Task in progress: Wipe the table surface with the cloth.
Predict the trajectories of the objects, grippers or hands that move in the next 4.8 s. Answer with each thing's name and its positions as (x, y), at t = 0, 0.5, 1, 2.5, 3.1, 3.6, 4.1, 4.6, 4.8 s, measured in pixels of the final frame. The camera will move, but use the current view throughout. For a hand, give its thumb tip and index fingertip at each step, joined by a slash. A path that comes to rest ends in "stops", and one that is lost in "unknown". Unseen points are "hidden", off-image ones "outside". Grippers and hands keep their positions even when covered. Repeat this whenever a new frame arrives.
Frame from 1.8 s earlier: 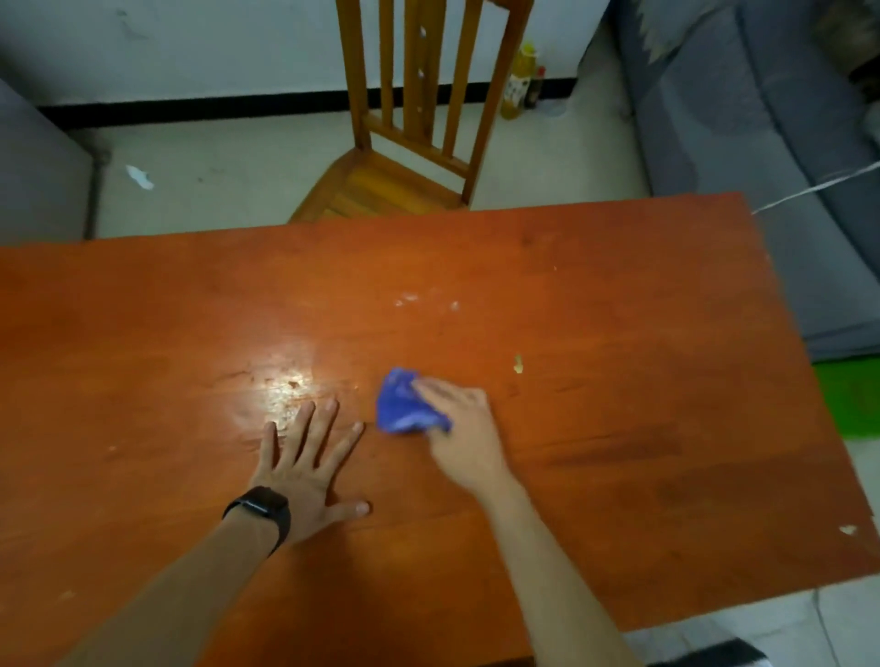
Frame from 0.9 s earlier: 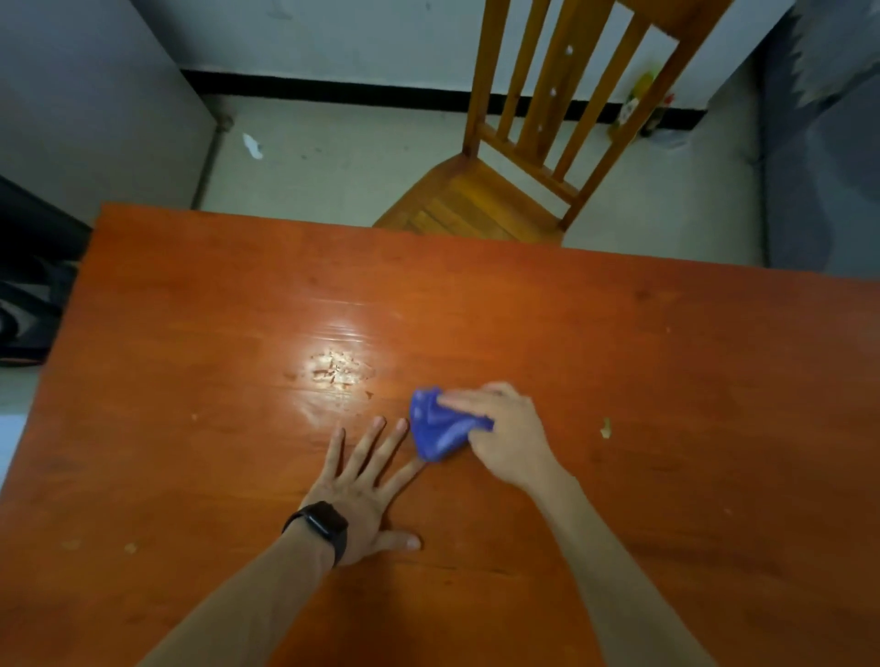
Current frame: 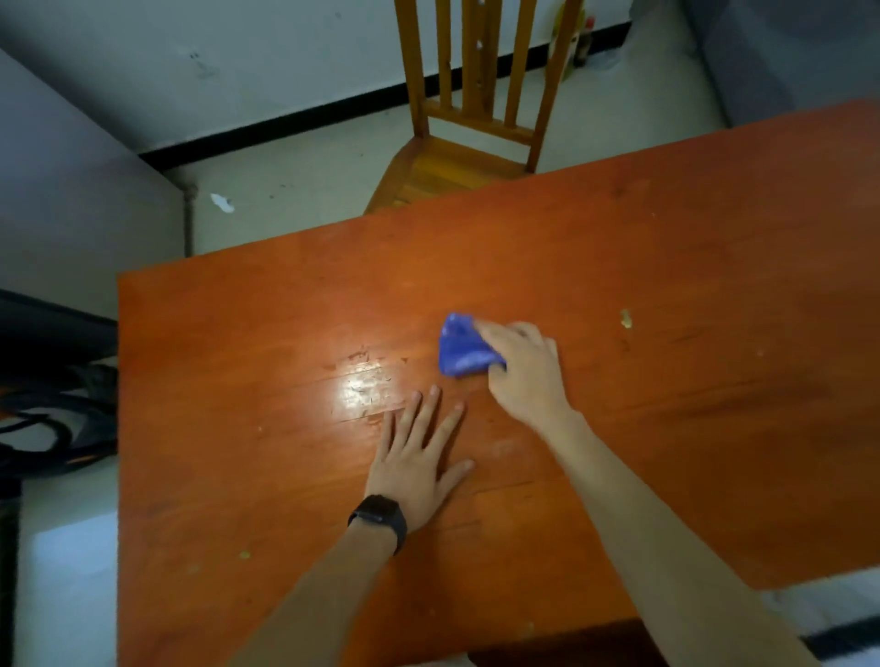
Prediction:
blue cloth: (466, 347) (451, 442) (396, 552) outside (523, 592) (418, 624) (509, 577) (532, 513) (237, 661)
left hand: (471, 458)/(451, 397) (370, 501)/(356, 451) (365, 499)/(354, 451) outside/(62, 663) outside/(235, 613) (309, 636)/(305, 570) (414, 618)/(417, 555) outside/(210, 617) outside/(203, 632)
right hand: (498, 369)/(475, 330) (484, 477)/(468, 432) (425, 580)/(406, 536) outside/(116, 658) (524, 641)/(540, 586) (447, 650)/(421, 613) (536, 629)/(538, 575) (524, 573)/(555, 527) outside/(254, 622)

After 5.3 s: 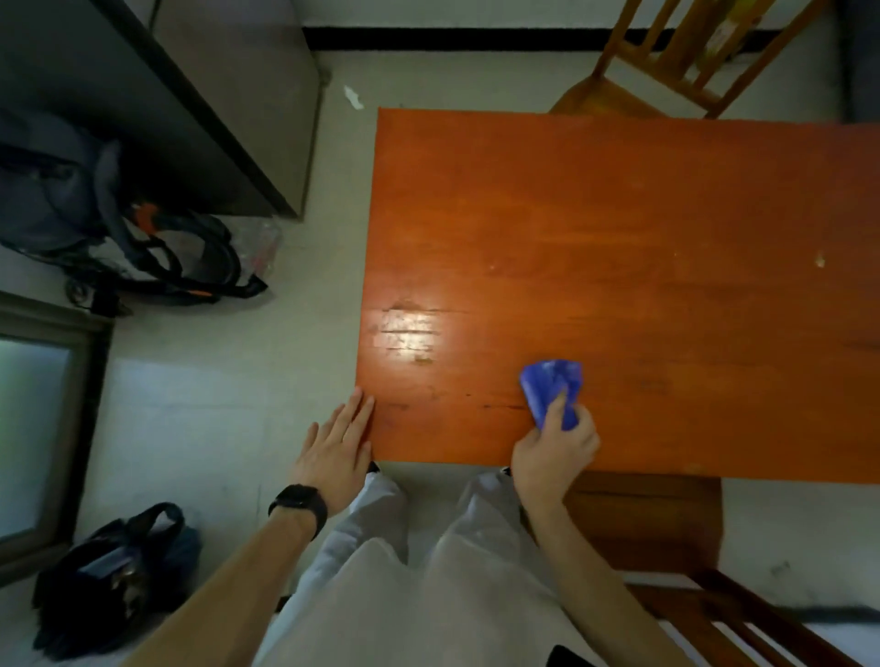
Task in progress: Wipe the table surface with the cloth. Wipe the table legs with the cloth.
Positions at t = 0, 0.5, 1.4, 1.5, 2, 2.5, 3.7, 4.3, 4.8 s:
blue cloth: (551, 391) (437, 345) (627, 189) (667, 203) (522, 104) (365, 237) (224, 338) (167, 273) (286, 321)
left hand: (365, 438)/(364, 393) (351, 369)/(368, 333) (430, 192)/(448, 167) (445, 152)/(459, 126) (435, 121)/(447, 97) (381, 191)/(410, 202) (229, 304)/(262, 290) (213, 247)/(204, 258) (294, 316)/(306, 311)
right hand: (539, 433)/(557, 396) (443, 372)/(451, 331) (613, 210)/(636, 185) (644, 219)/(671, 212) (519, 139)/(545, 106) (381, 243)/(381, 232) (209, 336)/(232, 340) (199, 264)/(196, 267) (290, 319)/(312, 317)

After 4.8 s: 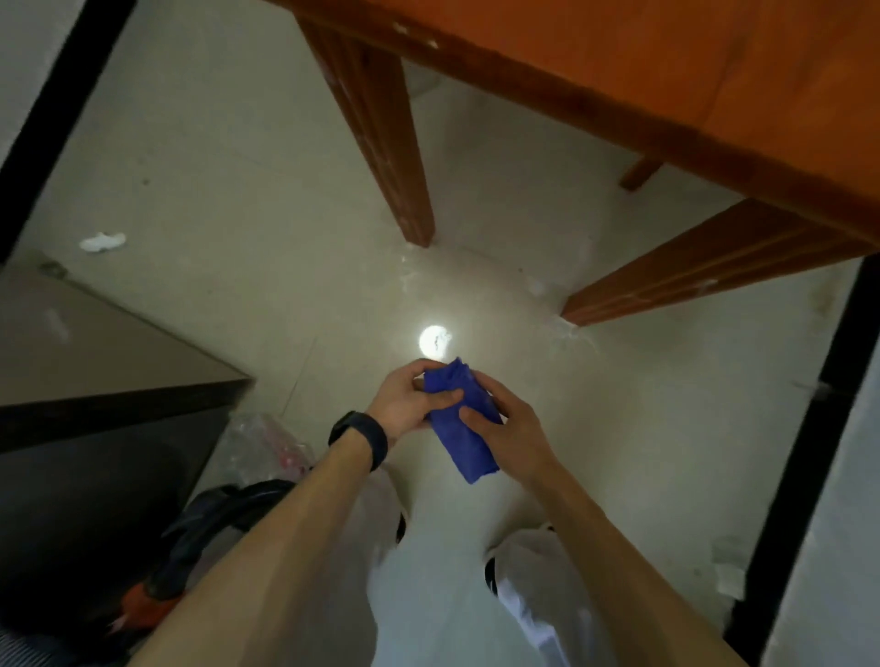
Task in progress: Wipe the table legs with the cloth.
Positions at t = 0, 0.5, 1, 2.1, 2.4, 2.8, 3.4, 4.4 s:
blue cloth: (462, 418) (534, 322) (740, 293) (771, 286) (643, 305) (816, 274) (777, 277) (730, 276)
left hand: (462, 398)/(452, 380) (534, 311)/(533, 286) (655, 264)/(675, 250) (661, 271)/(697, 269) (680, 295)/(706, 259) (749, 283)/(765, 227) (770, 299)/(789, 251) (773, 306)/(797, 269)
right hand: (463, 409)/(469, 372) (538, 321)/(540, 294) (735, 296)/(778, 275) (762, 303)/(820, 277) (639, 326)/(660, 294) (802, 279)/(850, 249) (804, 278)/(835, 245) (741, 283)/(726, 251)

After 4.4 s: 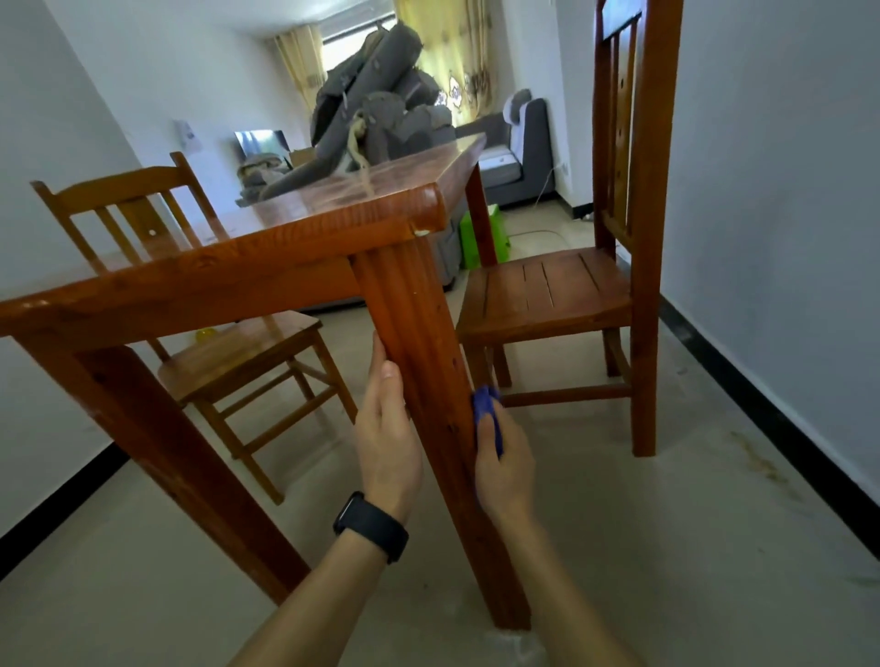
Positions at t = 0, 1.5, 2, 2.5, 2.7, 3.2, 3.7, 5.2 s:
blue cloth: (485, 417) (534, 494) (529, 550) (538, 548) (530, 580) outside (449, 446) (396, 335)
left hand: (395, 362)/(380, 326) (419, 463)/(413, 432) unknown
right hand: (484, 411)/(475, 404) (540, 476)/(544, 453) (534, 531)/(539, 516) (539, 537)/(538, 531) (534, 578)/(526, 581) (525, 665)/outside (437, 457)/(450, 427) (405, 355)/(403, 328)

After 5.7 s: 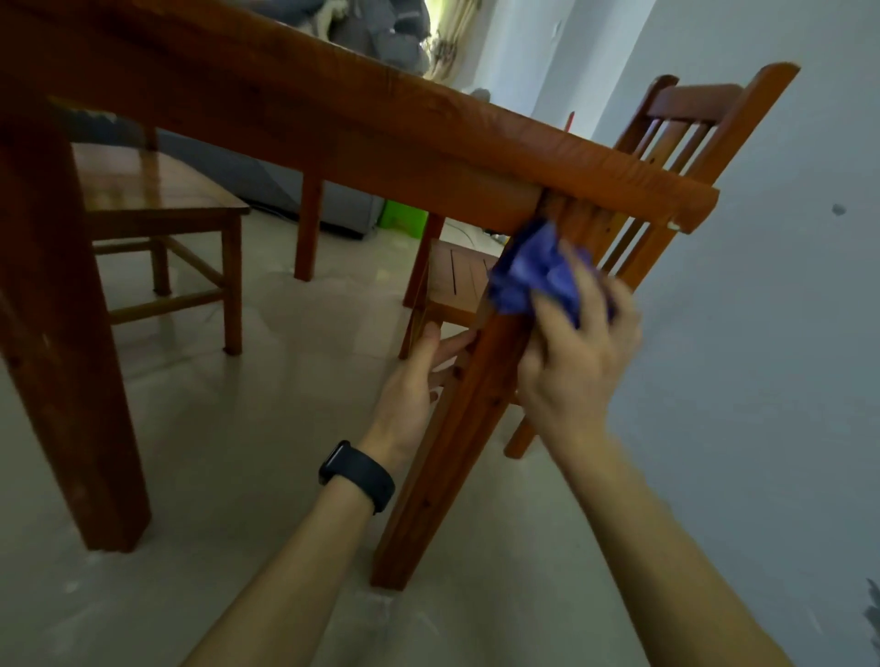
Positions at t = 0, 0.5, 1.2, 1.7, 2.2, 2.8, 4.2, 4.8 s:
blue cloth: (540, 274) (494, 390) (443, 518) (402, 530) (432, 584) (326, 566) (495, 270) (417, 465)
left hand: (435, 321)/(480, 329) (437, 331)/(478, 335) (402, 425)/(432, 430) (397, 425)/(432, 441) (384, 478)/(413, 492) (321, 554)/(321, 524) (480, 250)/(516, 251) (411, 478)/(421, 443)
right hand: (543, 313)/(541, 277) (493, 421)/(486, 390) (457, 554)/(442, 528) (408, 545)/(402, 537) (428, 607)/(424, 590) (343, 545)/(331, 544) (503, 330)/(564, 284) (468, 407)/(521, 368)

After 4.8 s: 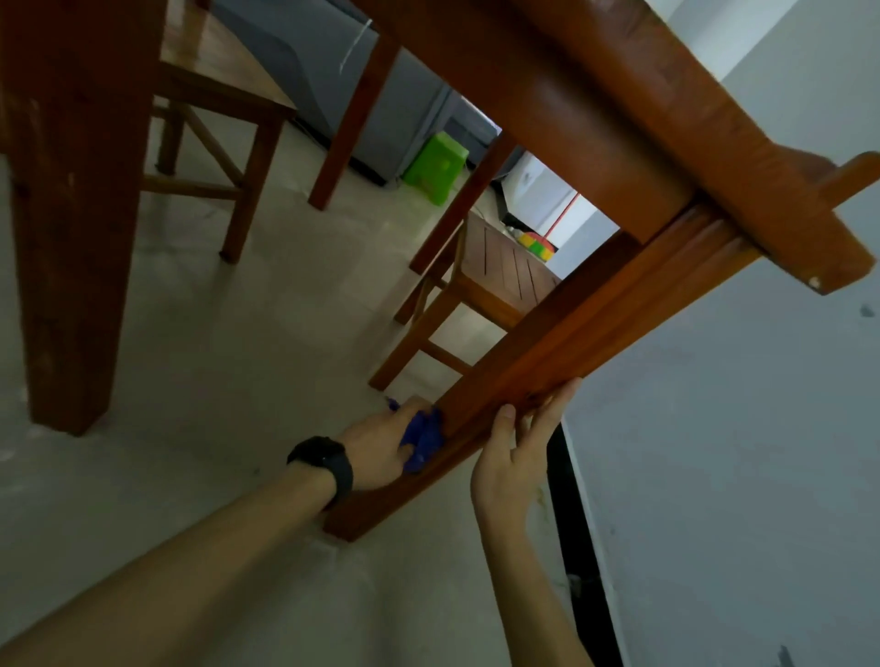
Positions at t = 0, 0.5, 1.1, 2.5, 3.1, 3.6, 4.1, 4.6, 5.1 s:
blue cloth: (421, 436) (470, 374) (426, 410) (320, 476) (332, 524) (354, 510) (341, 495) (306, 589) (332, 566)
left hand: (412, 447)/(430, 415) (460, 392)/(469, 360) (424, 413)/(437, 390) (331, 440)/(340, 452) (344, 499)/(349, 487) (362, 504)/(379, 480) (336, 478)/(353, 463) (312, 559)/(330, 558) (332, 574)/(341, 557)
right hand: (511, 397)/(579, 374) (465, 421)/(531, 398) (435, 447)/(491, 420) (434, 452)/(483, 426) (488, 436)/(536, 406) (453, 450)/(514, 419) (410, 447)/(487, 431) (409, 463)/(475, 437) (353, 547)/(343, 540)

